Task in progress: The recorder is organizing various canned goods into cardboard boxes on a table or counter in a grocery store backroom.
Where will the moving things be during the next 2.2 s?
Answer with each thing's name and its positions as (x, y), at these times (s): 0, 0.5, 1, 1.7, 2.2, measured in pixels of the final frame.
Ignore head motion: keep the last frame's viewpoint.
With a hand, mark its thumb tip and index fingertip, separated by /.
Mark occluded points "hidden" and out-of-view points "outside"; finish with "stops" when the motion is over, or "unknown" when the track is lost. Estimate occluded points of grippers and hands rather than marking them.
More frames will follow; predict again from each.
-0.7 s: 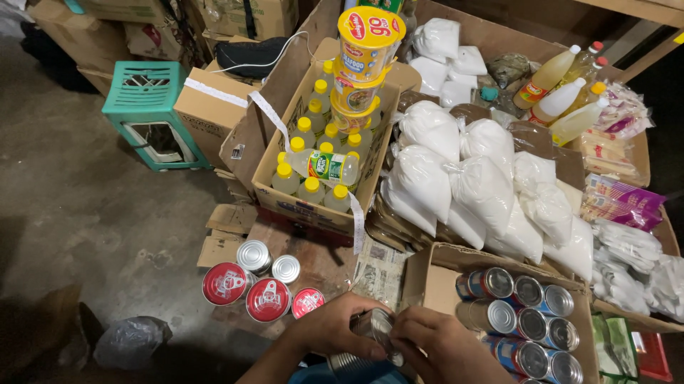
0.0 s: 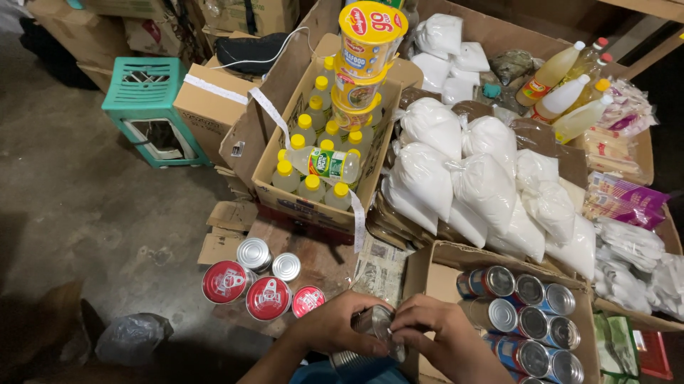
unlabeled silver tin can: (372, 335) (374, 338) (378, 336) (453, 352) (459, 352)
small white label scrap: hidden hidden (430, 306) (477, 372) outside
left hand: (380, 353)/(393, 328) (382, 356)/(392, 334) (383, 318)/(401, 317) (450, 346)/(449, 333) (460, 355)/(455, 339)
right hand: (397, 342)/(396, 330) (399, 342)/(401, 333) (437, 310)/(433, 312) (491, 365)/(482, 371) outside

